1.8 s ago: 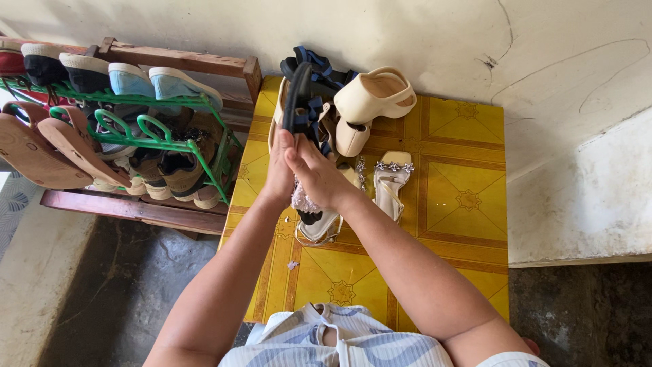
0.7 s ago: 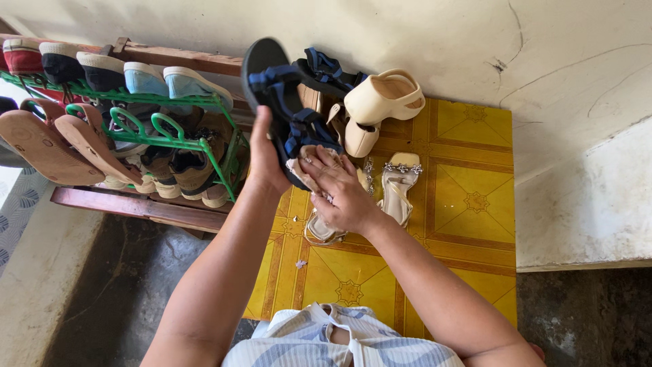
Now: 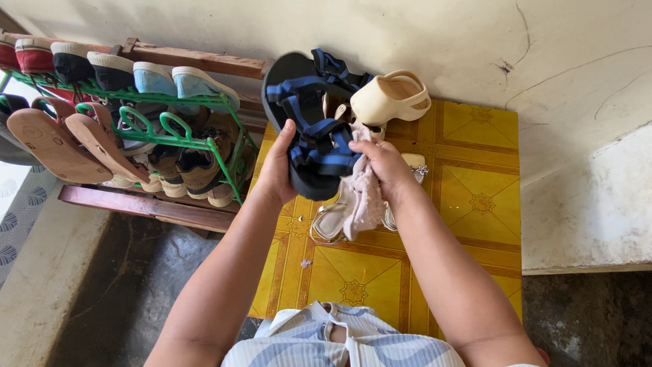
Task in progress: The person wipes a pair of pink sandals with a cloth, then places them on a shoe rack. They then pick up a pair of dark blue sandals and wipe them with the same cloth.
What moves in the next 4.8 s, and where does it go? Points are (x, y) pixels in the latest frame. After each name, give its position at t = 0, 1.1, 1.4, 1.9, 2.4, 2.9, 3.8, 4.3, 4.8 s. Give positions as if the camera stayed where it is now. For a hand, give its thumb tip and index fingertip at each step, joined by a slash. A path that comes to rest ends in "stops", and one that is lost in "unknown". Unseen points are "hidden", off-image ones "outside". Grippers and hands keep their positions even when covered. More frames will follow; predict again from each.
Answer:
black sandal with blue straps: (308, 127) (348, 158) (351, 156) (346, 147) (345, 141) (334, 135) (326, 157) (315, 134) (331, 121)
pale pink cloth: (361, 189) (388, 174) (378, 198) (373, 148) (361, 160) (352, 194) (394, 130) (339, 166) (335, 185)
left hand: (286, 119)/(312, 122) (325, 163)/(329, 153) (322, 146)/(336, 145) (304, 146)/(331, 124) (303, 146)/(329, 121) (292, 142)/(316, 115) (301, 158)/(328, 153) (309, 149)/(301, 132) (318, 136)/(301, 123)
right hand: (354, 144)/(348, 144) (389, 137)/(393, 133) (348, 168)/(346, 155) (359, 158)/(350, 149) (346, 169)/(339, 166) (333, 175)/(332, 175) (421, 119)/(427, 106) (337, 177)/(338, 153) (329, 204)/(328, 175)

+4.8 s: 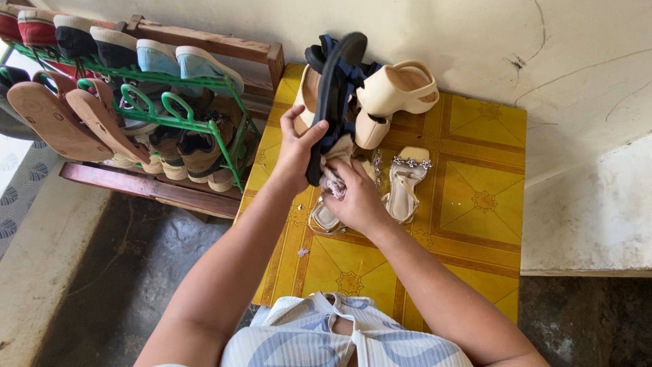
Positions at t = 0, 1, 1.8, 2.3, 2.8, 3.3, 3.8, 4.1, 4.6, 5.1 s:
black sandal with blue straps: (333, 107) (329, 121) (333, 115) (336, 114) (327, 117) (335, 109) (309, 105) (298, 98) (302, 106) (323, 92)
pale pink cloth: (334, 173) (346, 149) (353, 144) (348, 151) (347, 153) (346, 146) (332, 154) (331, 150) (339, 160) (342, 149)
left hand: (320, 122)/(302, 108) (312, 119)/(320, 124) (312, 116)/(319, 119) (316, 115)/(323, 116) (310, 111)/(310, 112) (314, 111)/(321, 110) (290, 101)/(296, 100) (286, 104)/(290, 107) (285, 108)/(290, 108) (289, 101)/(318, 97)
right hand: (327, 192)/(328, 163) (335, 197)/(331, 146) (315, 182)/(328, 148) (319, 187)/(325, 147) (316, 166)/(335, 178) (317, 181)/(326, 148) (330, 183)/(317, 171) (320, 165)/(330, 133) (328, 171)/(335, 158) (333, 171)/(341, 168)

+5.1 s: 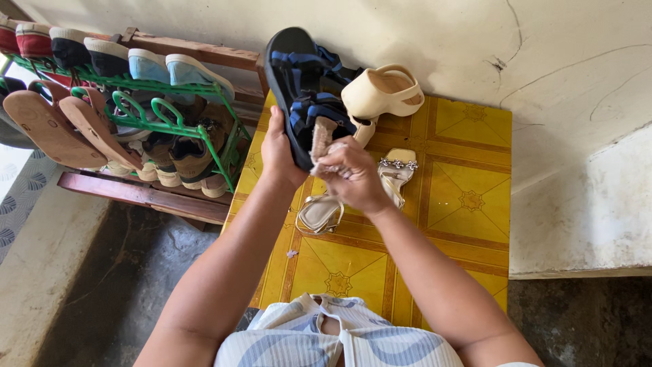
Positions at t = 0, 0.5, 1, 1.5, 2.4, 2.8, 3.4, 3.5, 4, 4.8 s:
black sandal with blue straps: (307, 99) (340, 133) (341, 142) (348, 184) (419, 169) (385, 190) (353, 193) (355, 188) (367, 174) (347, 167)
pale pink cloth: (323, 151) (397, 122) (368, 142) (352, 122) (369, 135) (335, 185) (355, 175) (373, 166) (351, 159) (418, 144)
left hand: (274, 108)/(302, 104) (314, 140)/(326, 130) (324, 150)/(323, 139) (341, 169)/(337, 151) (356, 184)/(347, 157) (323, 205)/(324, 199) (325, 206)/(325, 194) (327, 203)/(327, 195) (339, 182)/(339, 164) (297, 162)/(304, 154)
right hand: (315, 172)/(323, 169) (419, 104)/(412, 94) (375, 135)/(375, 140) (346, 121)/(354, 114) (373, 117)/(372, 123) (322, 185)/(338, 177) (354, 158)/(359, 167) (373, 155)/(381, 157) (358, 156)/(360, 151) (420, 125)/(414, 123)

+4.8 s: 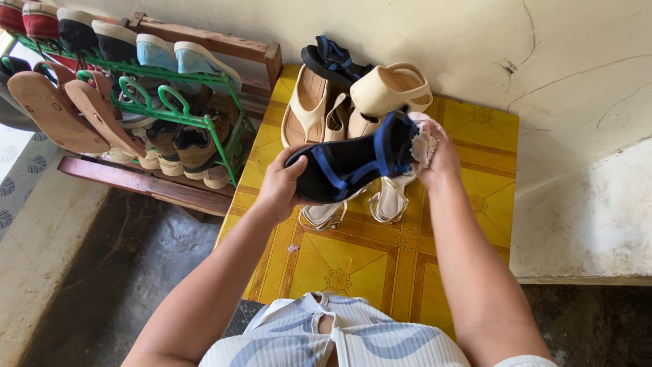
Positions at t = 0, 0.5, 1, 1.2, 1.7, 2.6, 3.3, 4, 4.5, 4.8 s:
black sandal with blue straps: (354, 163) (334, 138) (315, 137) (299, 138) (267, 136) (183, 182) (144, 153) (184, 122) (226, 127) (248, 156)
pale pink cloth: (424, 143) (348, 157) (325, 147) (347, 116) (308, 141) (192, 133) (207, 105) (173, 121) (287, 126) (267, 90)
left hand: (304, 156)/(311, 148) (297, 157)/(298, 153) (284, 161)/(281, 149) (270, 171)/(264, 147) (255, 213)/(222, 155) (193, 208)/(175, 135) (160, 170)/(118, 101) (183, 109)/(155, 90) (226, 140)/(193, 80) (237, 185)/(251, 111)
right hand: (427, 125)/(421, 122) (341, 158)/(349, 154) (325, 145)/(332, 145) (342, 90)/(352, 96) (283, 115)/(293, 96) (177, 142)/(191, 137) (206, 90)/(215, 92) (172, 140)/(163, 121) (282, 128)/(276, 117) (278, 86)/(271, 68)

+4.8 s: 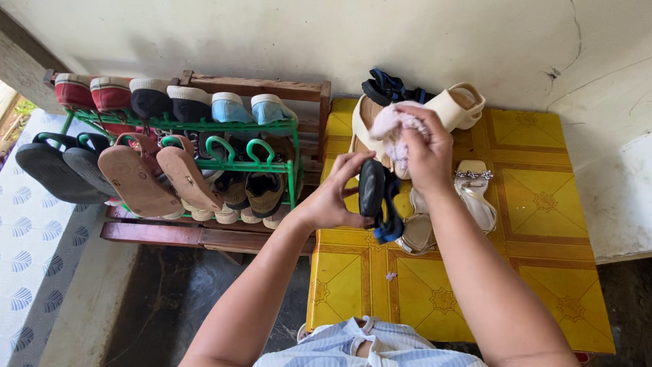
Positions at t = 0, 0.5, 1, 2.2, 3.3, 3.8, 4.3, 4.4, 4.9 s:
black sandal with blue straps: (378, 196) (400, 183) (410, 175) (398, 147) (370, 128) (364, 126) (369, 129) (367, 130) (354, 140)
pale pink cloth: (395, 133) (416, 147) (422, 144) (432, 166) (404, 154) (413, 151) (437, 144) (435, 144) (410, 162)
left hand: (370, 224)/(374, 153) (391, 210)/(393, 136) (402, 201)/(409, 128) (389, 168)/(373, 99) (382, 144)/(332, 117) (374, 138)/(325, 117) (368, 140)/(322, 113) (366, 142)/(321, 114) (355, 150)/(311, 115)
right hand: (407, 128)/(400, 113) (403, 146)/(405, 157) (412, 145)/(403, 145) (431, 144)/(422, 143) (395, 144)/(397, 141) (408, 155)/(415, 148) (434, 155)/(434, 150) (432, 153)/(430, 148) (408, 158)/(404, 156)

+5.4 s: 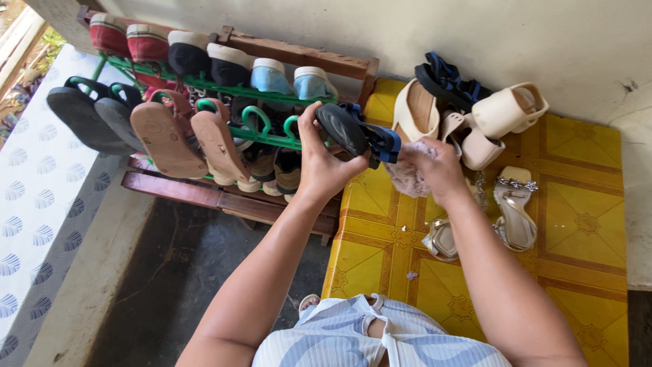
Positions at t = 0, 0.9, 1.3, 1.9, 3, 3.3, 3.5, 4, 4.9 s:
black sandal with blue straps: (357, 134) (262, 157) (272, 169) (267, 166) (262, 145) (259, 152) (257, 152) (268, 157) (264, 140)
pale pink cloth: (409, 171) (309, 178) (319, 164) (302, 160) (290, 152) (285, 151) (284, 152) (299, 148) (472, 172)
left hand: (368, 153)/(319, 99) (282, 187)/(237, 129) (292, 195)/(253, 144) (276, 140)/(281, 140) (264, 112)/(274, 125) (266, 108)/(275, 111) (262, 112)/(275, 116) (273, 122)/(270, 125) (422, 117)/(411, 77)
right hand: (404, 152)/(403, 155) (303, 142)/(275, 136) (309, 137)/(300, 133) (290, 137)/(283, 127) (274, 136)/(282, 112) (270, 138)/(280, 118) (271, 138)/(277, 113) (290, 132)/(291, 121) (510, 151)/(495, 151)

